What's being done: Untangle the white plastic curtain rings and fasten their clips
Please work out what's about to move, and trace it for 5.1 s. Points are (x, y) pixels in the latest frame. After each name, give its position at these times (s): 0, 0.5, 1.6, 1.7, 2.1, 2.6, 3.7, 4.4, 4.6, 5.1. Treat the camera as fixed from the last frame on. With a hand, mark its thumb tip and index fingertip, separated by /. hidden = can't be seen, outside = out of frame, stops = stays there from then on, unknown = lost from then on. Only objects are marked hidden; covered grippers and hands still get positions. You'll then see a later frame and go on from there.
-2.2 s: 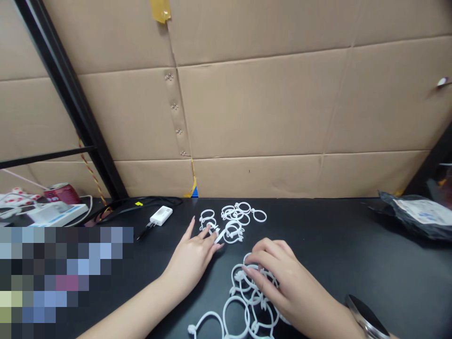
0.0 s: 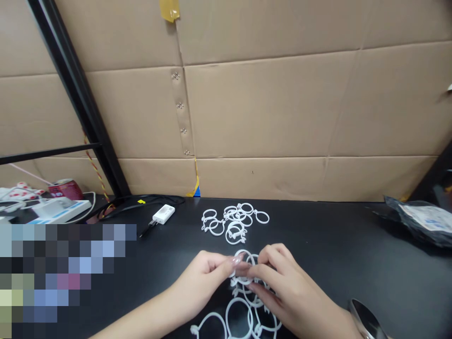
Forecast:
white plastic curtain ring: (244, 265) (253, 255) (244, 272) (243, 275) (246, 277) (250, 282) (259, 301) (253, 313) (252, 312) (256, 297)
left hand: (244, 258)/(256, 265) (223, 233)/(247, 261) (242, 284)/(247, 242) (241, 280)/(251, 249) (238, 271)/(253, 255) (236, 285)/(254, 262) (243, 292)/(239, 298) (251, 310)/(233, 318) (252, 312)/(233, 320) (248, 309)/(237, 309)
right hand: (256, 282)/(245, 279) (260, 268)/(258, 275) (255, 287)/(254, 295) (254, 288)/(253, 298) (255, 286)/(253, 271) (244, 302)/(245, 271) (253, 312)/(241, 298) (247, 325)/(245, 321) (248, 328)/(247, 323) (249, 313)/(242, 282)

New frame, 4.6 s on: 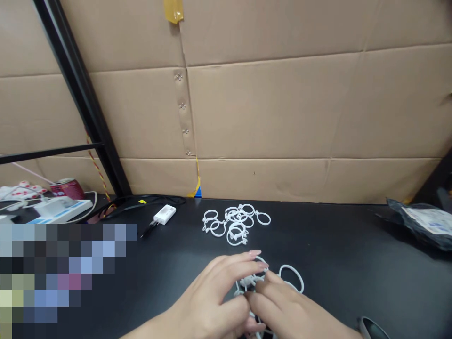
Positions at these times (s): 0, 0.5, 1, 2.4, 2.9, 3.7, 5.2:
white plastic curtain ring: (255, 315) (259, 300) (258, 281) hidden hidden hidden hidden
white plastic curtain ring: (263, 218) (263, 218) (263, 218) (262, 218) (271, 229) (254, 273) (260, 292)
left hand: (255, 315)/(235, 323) (251, 312)/(240, 312) (244, 290)/(242, 282) (233, 265)/(242, 252) (234, 261)/(237, 232) (236, 274)/(239, 290) (244, 292)/(242, 298)
right hand: (251, 331)/(249, 326) (251, 316)/(245, 285) (259, 286)/(250, 256) (260, 222)/(265, 223) (271, 223)/(278, 233) (258, 285)/(261, 270) (255, 305)/(246, 282)

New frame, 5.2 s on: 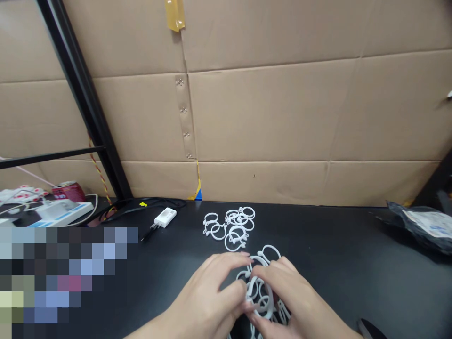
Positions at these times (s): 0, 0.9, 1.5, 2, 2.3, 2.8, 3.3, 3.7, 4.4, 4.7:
white plastic curtain ring: (260, 296) (259, 301) (259, 286) (260, 278) hidden hidden hidden hidden hidden hidden
white plastic curtain ring: (235, 243) (235, 243) (235, 243) (235, 243) (235, 243) (235, 240) (267, 240) (285, 250) stops
tangled pair of white curtain rings: (237, 235) (237, 235) (237, 235) (237, 235) (237, 235) (237, 233) (265, 229) (286, 212) (289, 226) (290, 229)
left hand: (244, 296)/(243, 302) (244, 294)/(241, 305) (241, 293)/(244, 285) (228, 265)/(237, 256) (222, 256)/(232, 244) (224, 252)/(232, 241) (226, 255)/(232, 241) (227, 259)/(234, 244) stops
right hand: (255, 309)/(246, 286) (252, 319)/(249, 297) (254, 299)/(248, 271) (257, 289)/(252, 266) (259, 258)/(256, 253) (244, 236)/(244, 235) (273, 219)/(273, 225) (282, 220)/(287, 229) (285, 212)/(286, 224) (283, 215)/(285, 228)

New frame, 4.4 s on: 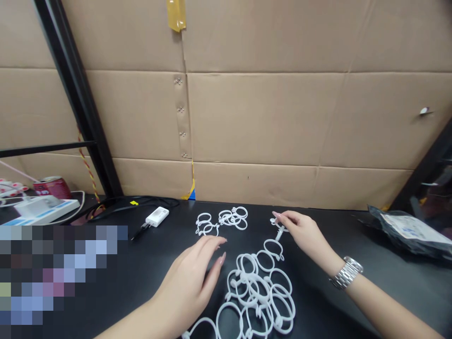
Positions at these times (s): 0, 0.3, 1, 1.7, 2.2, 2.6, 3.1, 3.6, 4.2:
tangled pair of white curtain rings: (279, 227) (280, 230) (276, 222) (266, 227) stops
right hand: (276, 213)/(276, 225) (274, 216)/(276, 229) (282, 210)/(276, 220) (282, 222)/(281, 219) (279, 243)/(281, 240) (279, 236)/(281, 237) (276, 236)/(280, 241) (275, 237)/(279, 242) (278, 238)/(279, 236)

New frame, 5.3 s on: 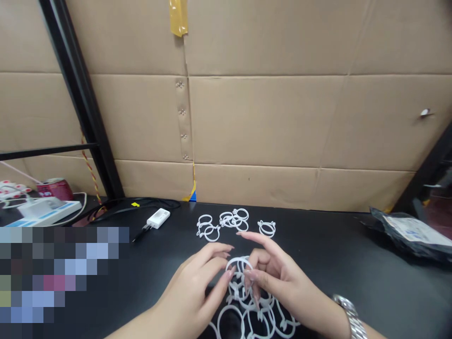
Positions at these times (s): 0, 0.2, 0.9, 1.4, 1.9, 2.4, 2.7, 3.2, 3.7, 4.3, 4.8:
white plastic curtain ring: (239, 274) (230, 276) (246, 256) (242, 260) (233, 286) (231, 274) (229, 273) (228, 273) (231, 263) (228, 275) (228, 280)
left hand: (227, 272)/(236, 273) (224, 265)/(231, 270) (222, 255)/(230, 248) (228, 273)/(239, 250) (228, 278)/(245, 270) (222, 274)/(235, 271) (220, 273)/(232, 274) (223, 273)/(232, 276) (228, 265)/(238, 270) (231, 269)/(244, 274) (221, 279)/(238, 285)
right hand: (249, 271)/(242, 234) (256, 269)/(242, 243) (255, 271)/(247, 275) (244, 274)/(239, 289) (241, 305)/(231, 327) (243, 273)/(246, 307) (237, 269)/(249, 305) (234, 268)/(245, 302) (239, 274)/(232, 301) (232, 287)/(232, 325) (234, 274)/(245, 315)

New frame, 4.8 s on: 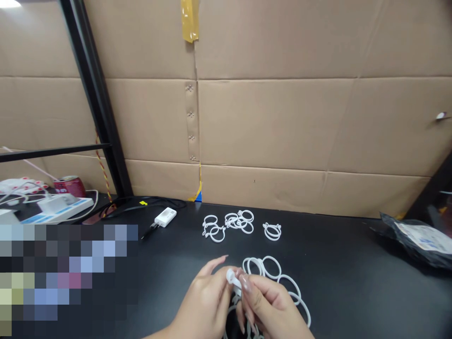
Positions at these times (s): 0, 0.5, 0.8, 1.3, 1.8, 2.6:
white plastic curtain ring: (235, 281) (232, 283) (231, 284) (235, 267) (235, 270) (236, 266)
left hand: (228, 279)/(244, 286) (230, 280)/(248, 275) (232, 281)/(246, 278) (229, 266)/(240, 283) (229, 268)/(239, 288) (232, 267)/(244, 279)
right hand: (242, 274)/(252, 316) (237, 280)/(250, 327) (233, 283)/(248, 327) (241, 264)/(249, 304) (240, 264)/(251, 303) (242, 261)/(249, 295)

